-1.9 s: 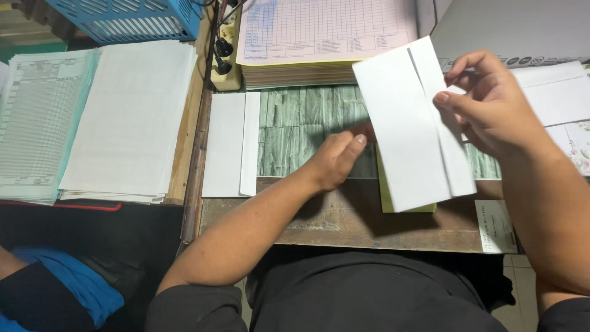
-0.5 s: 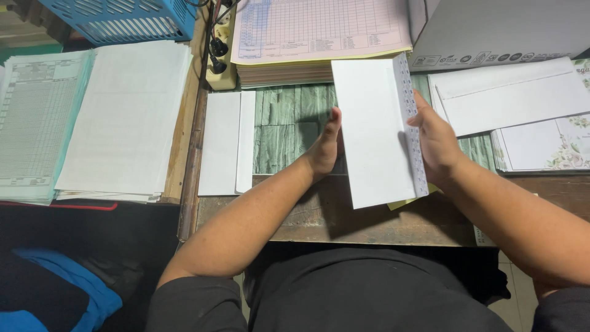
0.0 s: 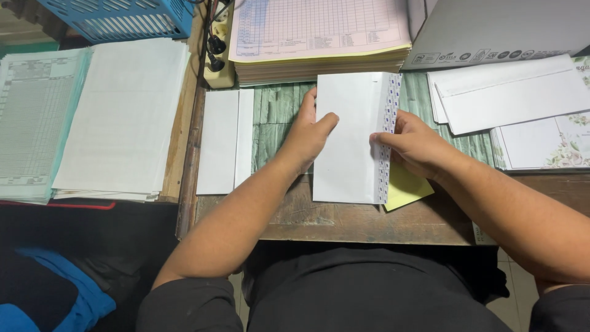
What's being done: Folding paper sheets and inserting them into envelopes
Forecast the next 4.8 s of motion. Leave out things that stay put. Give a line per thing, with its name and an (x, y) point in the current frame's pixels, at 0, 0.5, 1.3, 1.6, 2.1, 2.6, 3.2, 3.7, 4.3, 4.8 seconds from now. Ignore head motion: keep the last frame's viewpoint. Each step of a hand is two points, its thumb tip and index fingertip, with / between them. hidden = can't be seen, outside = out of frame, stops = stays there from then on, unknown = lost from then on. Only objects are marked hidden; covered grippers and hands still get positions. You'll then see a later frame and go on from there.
white envelope with patterned flap: (355, 138) (359, 139) (342, 127) (346, 129) (345, 126) (333, 113) (355, 119) (348, 119) (333, 113) (333, 112)
folded yellow paper sheet: (403, 183) (403, 183) (403, 183) (409, 139) (423, 138) (420, 86) (374, 124) (392, 110) (379, 105) (377, 104)
left hand: (337, 121)/(328, 89) (386, 160)/(324, 80) (332, 137)/(320, 69) (336, 142)/(323, 69) (335, 136)/(316, 70) (329, 114)/(289, 66) (348, 128)/(325, 76) (350, 126)/(307, 68) (345, 122)/(301, 65) (346, 121)/(300, 66)
right hand: (372, 140)/(365, 124) (363, 134)/(372, 129) (389, 122)/(410, 83) (377, 159)/(402, 94) (396, 159)/(418, 75) (452, 76)/(438, 55) (390, 129)/(378, 95) (393, 121)/(397, 90) (399, 109)/(422, 72) (406, 112)/(403, 75)

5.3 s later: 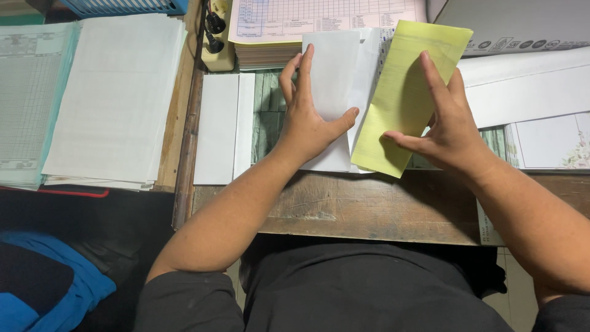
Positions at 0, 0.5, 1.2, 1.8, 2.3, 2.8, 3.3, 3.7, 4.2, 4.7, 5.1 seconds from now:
white envelope with patterned flap: (338, 100) (339, 103) (336, 104) (345, 104) (353, 111) (355, 114) (371, 123) (366, 118) (345, 123) (328, 120) (216, 128)
folded yellow paper sheet: (410, 98) (404, 104) (394, 112) (392, 117) (392, 113) (390, 117) hidden hidden hidden hidden hidden
left hand: (355, 112)/(310, 49) (357, 115)/(308, 49) (359, 117)/(310, 48) (366, 123)/(314, 46) (338, 98)/(308, 55) (344, 105)/(330, 59) (373, 123)/(350, 69) (358, 115)/(340, 74) (353, 112)/(323, 63) (366, 154)/(323, 75) (256, 136)/(207, 92)
right hand: (389, 140)/(424, 53) (387, 136)/(420, 53) (387, 132)/(403, 70) (390, 127)/(398, 75) (395, 115)/(428, 50) (396, 123)/(401, 95) (387, 126)/(389, 98) (419, 89)/(420, 73) (416, 97)/(376, 120) (408, 135)/(359, 104) (413, 124)/(370, 98)

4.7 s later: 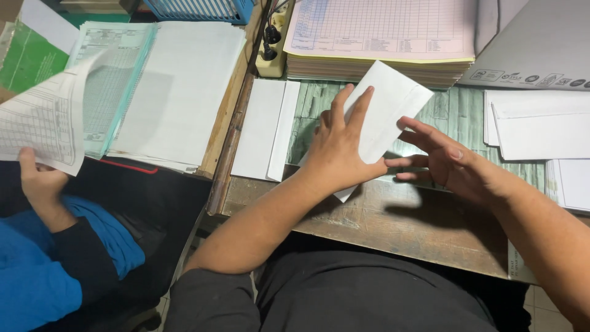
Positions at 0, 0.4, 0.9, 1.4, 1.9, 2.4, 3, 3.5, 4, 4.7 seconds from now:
white envelope with patterned flap: (373, 127) (268, 123) (275, 115) stops
pink printed form sheet: (382, 20) (382, 20) (382, 20) (398, 7) (391, 12) (404, 9) (403, 60) (411, 143) (408, 147) (406, 154)
left hand: (399, 168)/(369, 90) (296, 139)/(259, 94) (351, 90)/(360, 49) (367, 70)/(382, 60) (347, 53)/(355, 73) (375, 52)/(378, 63) (386, 115)/(384, 122) (394, 214)/(384, 191) (375, 205)/(411, 158) (382, 208)/(410, 148)
right hand: (447, 153)/(399, 120) (451, 144)/(410, 117) (432, 149)/(412, 119) (428, 150)/(405, 133) (427, 147)/(404, 132) (433, 136)/(406, 134) (511, 79)/(450, 101) (476, 148)/(482, 106) (517, 123)/(508, 118) (436, 164)/(438, 150)

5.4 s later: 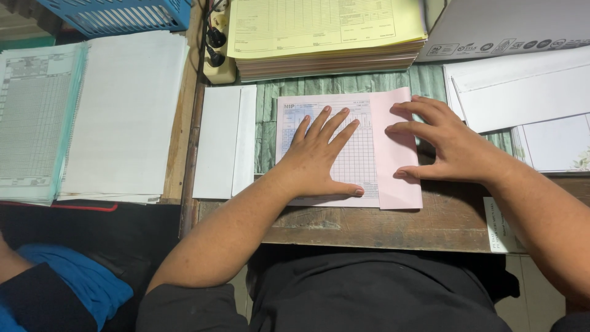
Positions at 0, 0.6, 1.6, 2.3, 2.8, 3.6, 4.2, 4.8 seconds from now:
pink printed form sheet: (360, 150) (359, 150) (383, 130) (353, 62) (379, 113) (373, 150) (370, 148) (354, 153)
left hand: (362, 194)/(357, 121) (363, 195)/(357, 121) (322, 121)/(278, 75) (288, 105)/(271, 81) (395, 204)/(402, 186) (371, 170)/(369, 136) (363, 167)/(374, 146) (363, 169)/(376, 141)
right hand: (400, 177)/(387, 131) (410, 169)/(399, 109) (464, 112)/(457, 94) (448, 107)/(458, 83) (418, 194)/(405, 172) (441, 135)/(427, 121) (465, 98)/(458, 92) (423, 140)/(394, 136)

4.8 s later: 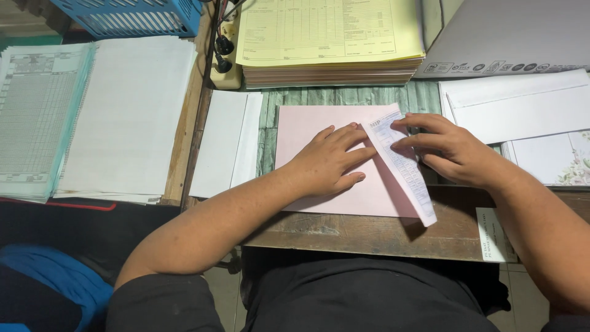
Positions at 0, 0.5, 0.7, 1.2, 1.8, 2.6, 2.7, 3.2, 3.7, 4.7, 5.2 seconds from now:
left hand: (364, 177)/(377, 151) (363, 177)/(363, 129) (363, 176)/(363, 126) (367, 175)/(361, 130) (367, 174)/(360, 129) (367, 174)/(360, 130) (368, 175)/(360, 130) (367, 175)/(365, 130) (373, 188)/(370, 134) stops
right hand: (422, 151)/(394, 147) (398, 174)/(388, 134) (398, 177)/(387, 138) (388, 180)/(384, 137) stops

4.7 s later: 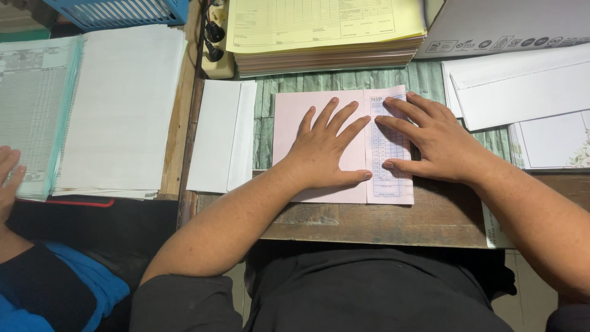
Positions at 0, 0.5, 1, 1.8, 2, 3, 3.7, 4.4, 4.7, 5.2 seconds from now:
pink printed form sheet: (345, 147) (345, 147) (345, 147) (344, 146) (345, 146) (345, 146) (344, 146) (347, 138) (367, 94) (374, 132)
left hand: (371, 176)/(368, 118) (371, 177)/(366, 119) (374, 190)/(367, 118) (371, 192)/(367, 117) (371, 191)/(366, 117) (373, 191)/(366, 118) (374, 190)/(365, 117) (375, 182)/(351, 89) (356, 129)/(297, 56) (361, 162)/(359, 98)
right hand: (384, 167)/(380, 120) (384, 167)/(381, 120) (384, 168)/(380, 118) (397, 221)/(395, 159) (390, 173)/(394, 116) (378, 163)/(391, 103) (413, 262)/(400, 228) (392, 141)/(424, 75) (436, 101)/(438, 92) (420, 153)/(400, 147)

